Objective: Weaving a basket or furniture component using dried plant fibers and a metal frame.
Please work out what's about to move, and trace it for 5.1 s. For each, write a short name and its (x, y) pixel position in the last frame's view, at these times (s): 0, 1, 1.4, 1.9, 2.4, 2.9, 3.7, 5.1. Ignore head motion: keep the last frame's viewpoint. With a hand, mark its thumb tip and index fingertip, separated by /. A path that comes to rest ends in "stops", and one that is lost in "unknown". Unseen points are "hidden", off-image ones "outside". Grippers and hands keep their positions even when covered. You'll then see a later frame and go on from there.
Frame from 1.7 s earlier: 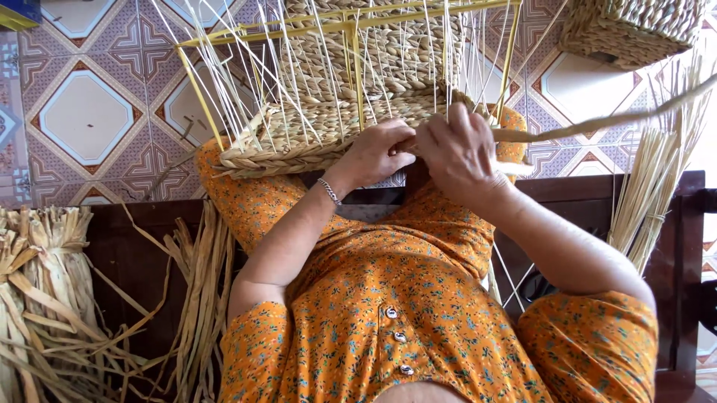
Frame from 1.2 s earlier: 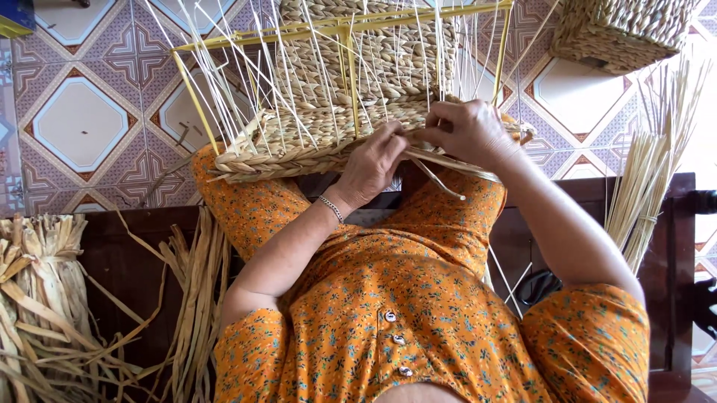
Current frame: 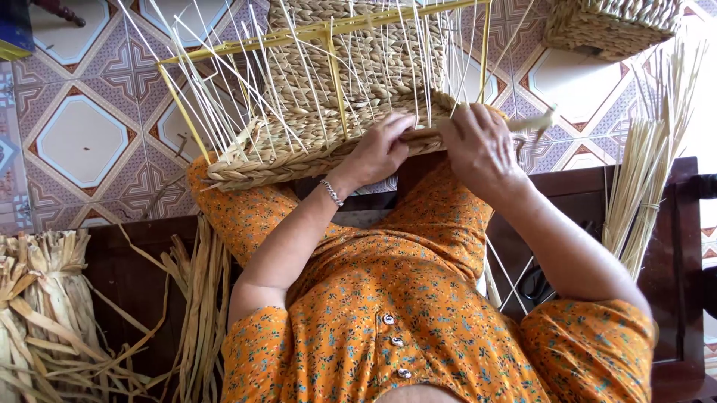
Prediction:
dried plant fiber strand: (499, 127) (527, 131) (507, 132) (528, 128) (549, 116) (522, 122) (480, 137) (502, 117)
left hand: (404, 140)/(413, 124) (406, 132)/(407, 131) (414, 118)/(405, 78) (420, 120)/(426, 115) (441, 154)/(427, 139) (422, 128)/(423, 131) (429, 114)/(439, 105) (430, 136)/(429, 125)
right hand: (447, 131)/(448, 129) (430, 131)/(457, 133) (471, 135)/(484, 133) (457, 158)/(462, 143) (467, 121)/(470, 124) (439, 122)/(467, 127) (481, 153)/(483, 142) (438, 129)/(464, 119)

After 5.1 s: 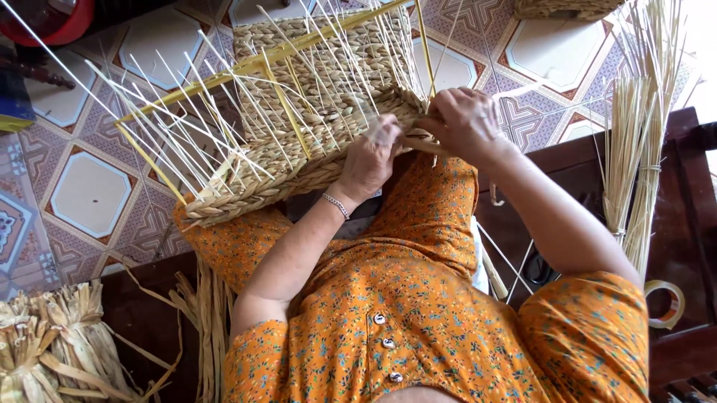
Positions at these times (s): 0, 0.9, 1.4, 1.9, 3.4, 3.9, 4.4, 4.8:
woven basket with yellow metal frame: (300, 123) (296, 124) (291, 127) (290, 127) (286, 125) (288, 133) (281, 132) (271, 123)
dried plant fiber strand: (470, 112) (455, 133) (503, 97) (539, 155) (509, 49) (406, 56) (454, 107) (466, 117)
left hand: (403, 140)/(401, 130) (406, 128)/(419, 124) (411, 135)/(417, 130) (432, 129)/(414, 132) (429, 130)/(431, 107) (419, 126)/(421, 125) (432, 112)/(418, 121) (418, 111)/(409, 123)
right hand: (410, 132)/(435, 119) (454, 141)/(458, 134) (438, 108)/(443, 105) (447, 108)/(449, 113) (460, 98)/(468, 95) (433, 94)/(423, 85) (474, 96)/(469, 99) (495, 105)/(488, 109)

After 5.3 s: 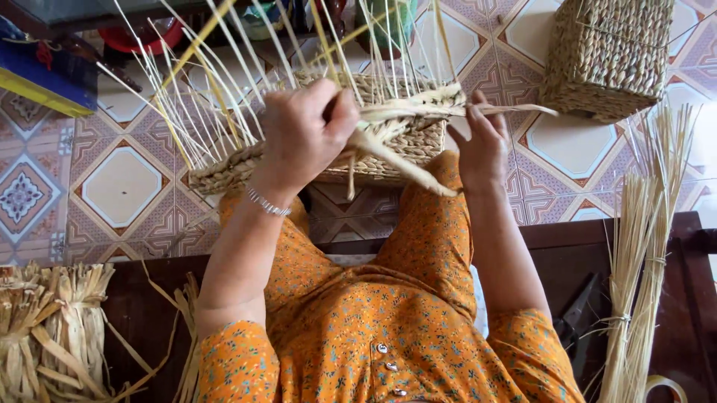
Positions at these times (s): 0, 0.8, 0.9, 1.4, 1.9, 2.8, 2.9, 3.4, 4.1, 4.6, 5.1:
woven basket with yellow metal frame: (325, 112) (349, 138) (349, 144) (339, 155) (343, 154) (344, 149) (343, 151) (349, 154) (348, 149) (341, 146) (349, 146)
dried plant fiber strand: (470, 110) (404, 195) (399, 211) (330, 189) (343, 186) (340, 193) (371, 201) (366, 222) (356, 178) (350, 192) (361, 211)
left hand: (351, 96)/(339, 122) (267, 172)/(266, 167) (269, 174)/(269, 167) (289, 199)/(287, 208) (311, 203)/(301, 171) (302, 205)/(297, 199) (299, 209)/(294, 207) (309, 185)/(302, 163) (340, 220)/(328, 212) (319, 207)/(313, 202) (319, 187)/(306, 176)
right hand: (476, 114)/(480, 97) (384, 230)/(378, 229) (341, 249)/(333, 232) (325, 187)/(325, 188) (357, 181)/(362, 177) (351, 196)/(358, 185) (326, 204)/(339, 190) (327, 229)/(329, 208) (345, 181)/(359, 183) (342, 201)/(345, 186) (343, 208)/(349, 198)

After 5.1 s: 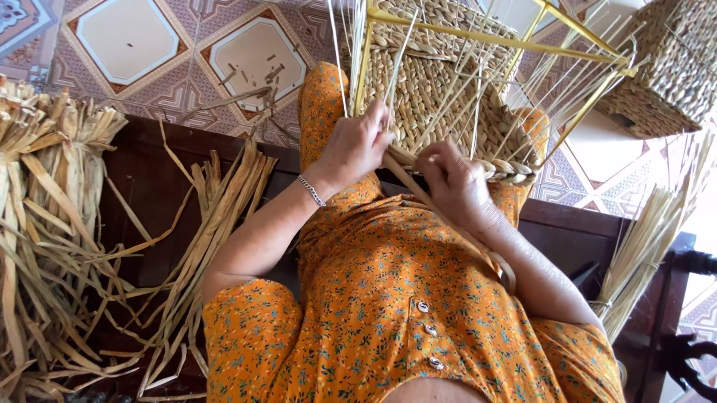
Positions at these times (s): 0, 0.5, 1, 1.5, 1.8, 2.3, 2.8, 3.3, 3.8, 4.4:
woven basket with yellow metal frame: (450, 98) (447, 104) (445, 102) (441, 100) (443, 97) (439, 96) (438, 100) stops
dried plant fiber strand: (437, 174) (444, 176) (497, 136) (511, 130) (462, 156) (480, 156) (472, 184) (448, 106) (516, 147) (466, 165)
left hand: (393, 133)/(387, 116) (420, 146)/(413, 131) (412, 175)/(414, 159) (412, 158)/(424, 140) (414, 162)/(434, 138) (391, 155)/(393, 152) (410, 133)/(409, 102) (410, 153)/(412, 141) (429, 160)/(426, 153) (427, 136)/(417, 138)
right hand: (419, 165)/(427, 156) (437, 179)/(435, 172) (443, 144)/(446, 135) (453, 137)/(450, 136) (455, 153)/(459, 162) (421, 147)/(450, 151) (435, 173)/(441, 160) (423, 163)/(428, 162) (445, 148)/(460, 142) (448, 174)/(459, 164)

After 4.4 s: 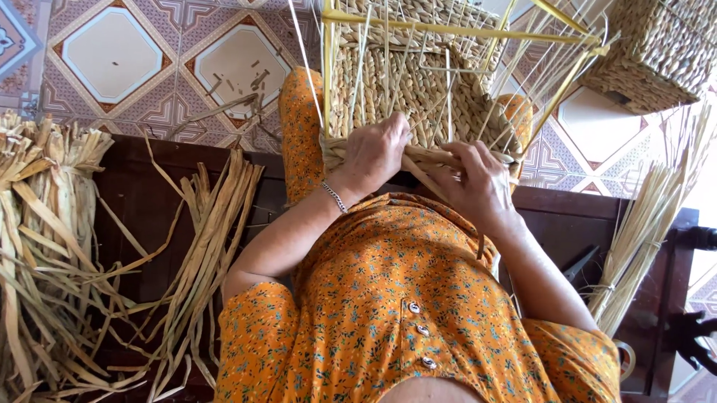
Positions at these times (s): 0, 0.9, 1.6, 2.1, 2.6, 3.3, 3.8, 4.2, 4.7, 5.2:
woven basket with yellow metal frame: (417, 95) (415, 95) (413, 98) (419, 99) (412, 112) (416, 101) (416, 101) (426, 94) (417, 94) (418, 93)
dried plant fiber strand: (448, 159) (472, 154) (447, 156) (477, 172) (492, 169) (479, 155) (479, 155) (501, 155) hidden hidden
long dried plant fiber strand: hidden hidden hidden hidden hidden (267, 169) (453, 216) (619, 165) (567, 197) (564, 181)
left hand: (411, 131)/(401, 134) (435, 157)/(436, 138) (419, 151)/(415, 156) (442, 138)/(427, 139) (294, 149)/(290, 143) (264, 181)/(253, 173) (400, 186)/(399, 176) (428, 139)/(431, 124) (410, 138)/(426, 120) (413, 146)/(424, 134)
right hand: (431, 169)/(442, 158) (485, 141)/(463, 159) (440, 141)/(444, 123) (465, 167)/(472, 173) (500, 171)/(497, 175) (494, 214)/(489, 209) (582, 172)/(556, 164) unknown

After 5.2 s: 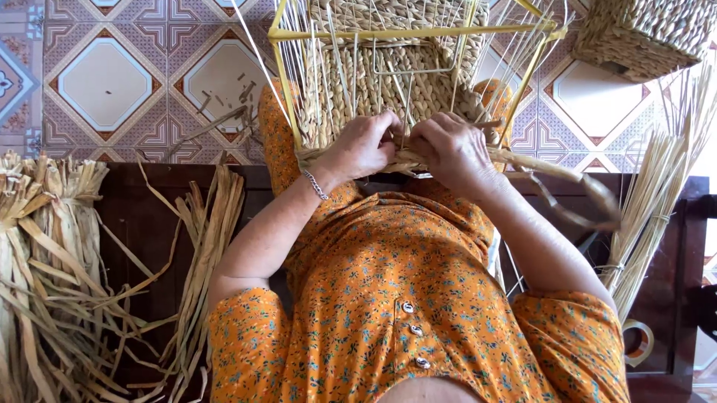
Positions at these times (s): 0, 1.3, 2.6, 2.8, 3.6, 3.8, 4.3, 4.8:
long dried plant fiber strand: (543, 167) (481, 183) (503, 234) (501, 219) (470, 189) (470, 191) (591, 146) (582, 144)
left hand: (390, 147)/(400, 134) (409, 138)/(402, 96) (434, 170)/(417, 157) (424, 156)/(426, 140) (420, 132)/(436, 113) (426, 136)/(427, 126) (435, 172)/(447, 147) (450, 166)/(432, 160)
right hand: (414, 139)/(419, 135) (483, 188)/(484, 182) (467, 144)/(476, 151) (466, 149)/(471, 153) (449, 180)/(465, 170) (456, 195)/(469, 182) (487, 139)/(492, 137) (482, 135)/(495, 140)

